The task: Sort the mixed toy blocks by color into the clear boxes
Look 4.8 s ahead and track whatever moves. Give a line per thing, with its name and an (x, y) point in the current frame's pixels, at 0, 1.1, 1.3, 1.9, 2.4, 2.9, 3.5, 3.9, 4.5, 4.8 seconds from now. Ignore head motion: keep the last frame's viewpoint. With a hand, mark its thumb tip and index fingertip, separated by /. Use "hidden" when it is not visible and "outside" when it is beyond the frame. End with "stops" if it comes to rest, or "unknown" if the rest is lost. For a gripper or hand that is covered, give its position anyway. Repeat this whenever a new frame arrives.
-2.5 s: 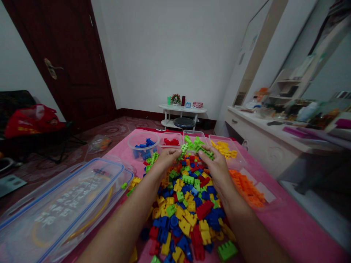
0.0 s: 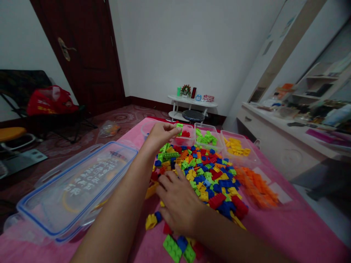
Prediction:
small green block: (179, 128) (187, 136) hidden hidden hidden hidden hidden hidden hidden hidden
long red block: (217, 201) (217, 201) (217, 201) (220, 205) (220, 188) (234, 153) (219, 151) (201, 157) (170, 135) (171, 135)
red block: hidden hidden hidden hidden (221, 200) (215, 178) (209, 159) (197, 161) (168, 139) (168, 138)
left hand: (183, 129)/(180, 133) (187, 140)/(185, 145) (191, 151)/(191, 150) (179, 177)/(183, 170) (193, 163)/(194, 159) (234, 213)/(226, 195) (209, 151)/(215, 157) (203, 146)/(206, 147) (172, 124)/(175, 124) (171, 123)/(174, 123)
right hand: (156, 210)/(158, 195) (184, 180)/(180, 177) (213, 162)/(216, 160) (232, 209)/(215, 199) (226, 196)/(225, 192) (232, 160)/(233, 157) (226, 155)/(225, 149) (215, 163)/(213, 159) outside/(140, 222) (156, 213)/(153, 211)

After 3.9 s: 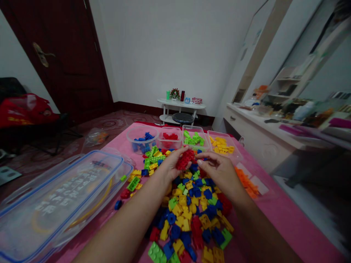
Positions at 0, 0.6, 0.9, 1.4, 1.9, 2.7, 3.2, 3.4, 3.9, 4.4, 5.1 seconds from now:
long red block: (186, 159) (154, 139) (155, 139) (149, 140) (164, 127) hidden hidden hidden hidden hidden hidden
red block: (182, 163) (152, 143) (152, 143) (147, 139) hidden hidden hidden hidden hidden hidden hidden
left hand: (187, 147)/(190, 148) (156, 128)/(158, 127) (154, 127)/(157, 127) (144, 131)/(149, 132) (165, 120)/(164, 120) (158, 137)/(158, 136) (157, 152)/(157, 147) (159, 165)/(167, 157) (123, 189)/(145, 170) (121, 177)/(128, 178) (130, 189)/(148, 169)
right hand: (197, 162)/(195, 159) outside/(124, 232) (141, 220)/(138, 219) (185, 185)/(181, 189) (200, 180)/(191, 181) (206, 169)/(201, 168) (203, 173)/(197, 172) (199, 175)/(192, 174) (196, 176)/(190, 176) (196, 178)/(190, 177) (192, 182)/(185, 182)

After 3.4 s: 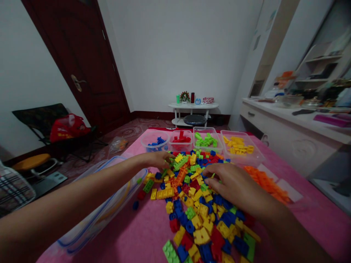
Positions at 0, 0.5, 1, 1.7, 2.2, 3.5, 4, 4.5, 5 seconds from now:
small red block: hidden hidden hidden hidden hidden hidden (195, 163) (191, 138) hidden
left hand: (170, 168)/(178, 160) (139, 191)/(157, 174) (137, 180)/(143, 180) (145, 192)/(160, 172) (161, 178)/(169, 164) unknown
right hand: (209, 178)/(203, 177) (207, 179)/(201, 178) (207, 181)/(201, 180) (202, 186)/(196, 185) (201, 187)/(196, 189) (195, 187)/(190, 187) (196, 168)/(195, 160) (188, 142)/(189, 143) (188, 149)/(186, 148)

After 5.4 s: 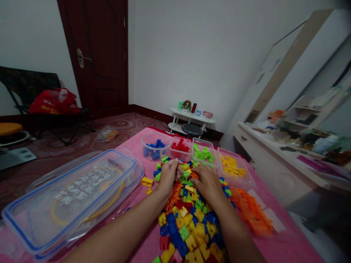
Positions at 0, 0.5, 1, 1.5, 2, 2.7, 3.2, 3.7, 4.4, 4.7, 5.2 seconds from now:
orange block: hidden (177, 190) (180, 191) (222, 192) (264, 193) hidden hidden hidden hidden hidden hidden
right hand: (194, 178)/(192, 171) (186, 190)/(179, 182) (185, 194)/(182, 186) (252, 179)/(258, 183) (259, 173)/(268, 181) (261, 166)/(268, 171) (203, 180)/(205, 167) (205, 180)/(199, 175) (210, 175)/(203, 167) (186, 189)/(180, 176) (195, 187)/(192, 181)

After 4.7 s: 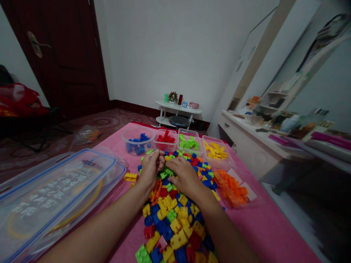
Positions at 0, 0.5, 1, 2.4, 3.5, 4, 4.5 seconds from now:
long green block: hidden (173, 171) (186, 157) (192, 146) hidden hidden hidden
blue block: hidden hidden hidden hidden (199, 164) (206, 162) hidden
left hand: (160, 150)/(163, 154) (159, 150)/(163, 153) (170, 162)/(171, 159) (171, 156)/(176, 161) (174, 164)/(178, 164) stops
right hand: (170, 178)/(163, 166) (179, 174)/(176, 169) (191, 159)/(185, 157) (185, 149)/(188, 148) (200, 167)/(193, 162) (202, 166)/(200, 162) (209, 184)/(203, 180)

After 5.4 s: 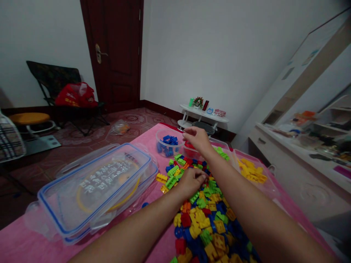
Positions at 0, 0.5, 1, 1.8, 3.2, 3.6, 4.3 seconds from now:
left hand: (206, 178)/(208, 183) (206, 180)/(208, 186) (205, 180)/(209, 186) (208, 180)/(209, 186) (198, 162)/(206, 168) stops
right hand: (184, 135)/(183, 131) (190, 163)/(182, 159) (196, 161)/(193, 163) (229, 187)/(225, 185) (212, 181)/(212, 176) (216, 177)/(213, 178) unknown

